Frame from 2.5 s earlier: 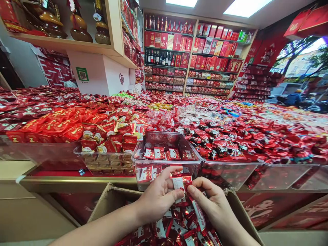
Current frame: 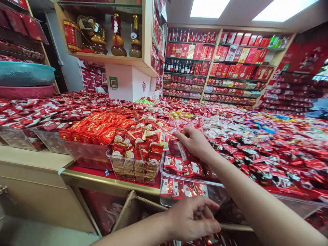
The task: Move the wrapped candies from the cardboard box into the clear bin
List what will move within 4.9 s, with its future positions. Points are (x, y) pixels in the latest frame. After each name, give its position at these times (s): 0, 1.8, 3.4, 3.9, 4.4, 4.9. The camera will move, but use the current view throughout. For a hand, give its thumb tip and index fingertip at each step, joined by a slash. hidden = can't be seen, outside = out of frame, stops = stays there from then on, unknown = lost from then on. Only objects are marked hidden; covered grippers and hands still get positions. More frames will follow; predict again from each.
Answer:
left hand: (223, 234)/(221, 211) (181, 182)/(215, 203) (222, 238)/(226, 241) (215, 230)/(229, 214) (220, 224)/(231, 222) (217, 208)/(228, 213)
right hand: (174, 136)/(184, 144) (208, 206)/(203, 206) unknown

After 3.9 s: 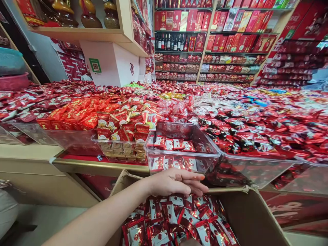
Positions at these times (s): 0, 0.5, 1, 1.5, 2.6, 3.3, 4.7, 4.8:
red and white wrapped candy: hidden hidden (183, 189) (175, 204) (176, 203) (184, 201) (180, 208) (180, 207)
left hand: (192, 193)/(207, 179) (195, 187)/(207, 185) (191, 175)/(204, 178) (192, 191)/(199, 186) (193, 181)/(198, 190) (192, 181)/(197, 177) (193, 182)/(198, 180) (193, 182)/(197, 182)

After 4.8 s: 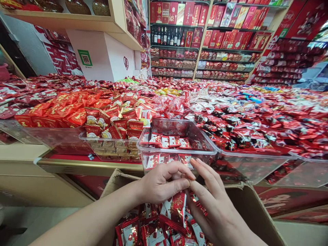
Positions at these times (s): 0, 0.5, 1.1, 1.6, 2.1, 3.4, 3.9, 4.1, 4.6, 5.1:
red and white wrapped candy: (175, 209) (176, 210) (176, 209) (184, 192) (191, 182) hidden hidden hidden hidden hidden
left hand: (189, 183)/(193, 182) (189, 183)/(189, 185) (188, 182)/(188, 178) (183, 179)/(189, 168) (181, 177)/(187, 163) (194, 203)/(197, 199) outside/(176, 241) outside/(176, 243) outside/(177, 240) (187, 180)/(179, 189)
right hand: (195, 194)/(182, 180) (199, 193)/(183, 176) (197, 198)/(182, 181) (202, 191)/(195, 176) (198, 187)/(202, 180) (165, 135)/(167, 136) unknown

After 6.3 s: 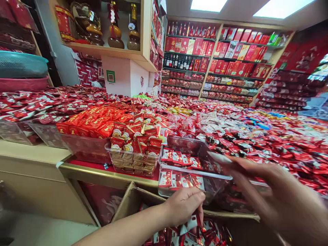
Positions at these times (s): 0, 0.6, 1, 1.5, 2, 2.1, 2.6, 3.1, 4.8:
red and white wrapped candy: (190, 223) (189, 231) (192, 229) (206, 221) (215, 207) (212, 197) (213, 209) (225, 160) hidden
left hand: (203, 195)/(199, 209) (207, 209)/(198, 224) (206, 208)/(199, 224) (217, 210)/(207, 202) (220, 213)/(214, 200) (211, 195)/(214, 201) (217, 213)/(212, 196) (213, 213)/(217, 205) outside/(187, 235)

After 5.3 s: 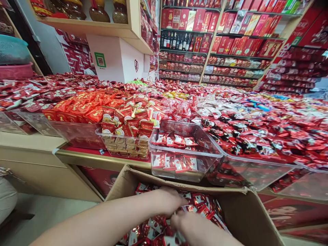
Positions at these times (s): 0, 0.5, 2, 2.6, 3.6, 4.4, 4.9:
red and white wrapped candy: hidden (202, 184) (200, 179) (206, 176) (163, 143) hidden hidden
left hand: (174, 217)/(184, 213) (199, 184)/(189, 209) (200, 180)/(197, 185) (202, 180)/(195, 180) (201, 220)/(202, 220) (197, 229)/(195, 228) (188, 228)/(187, 220)
right hand: (186, 245)/(174, 230) (200, 189)/(202, 184) (204, 186)/(205, 171) (209, 180)/(211, 169) (170, 146)/(170, 145) (157, 163)/(161, 159) (158, 162)/(157, 167)

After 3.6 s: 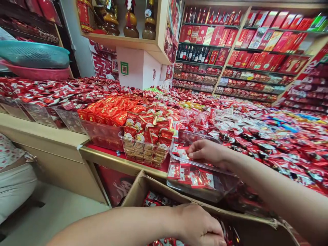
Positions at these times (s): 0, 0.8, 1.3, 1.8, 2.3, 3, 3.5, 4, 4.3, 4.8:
red and white wrapped candy: hidden hidden hidden (214, 227) (227, 198) (228, 197) hidden hidden hidden hidden
left hand: outside outside outside/(203, 242) (224, 228)/(235, 225) (232, 208)/(228, 183) (223, 203)/(223, 191) (230, 237)/(215, 228) outside outside unknown
right hand: (191, 157)/(191, 156) (175, 172)/(180, 169) (185, 173)/(184, 179) unknown

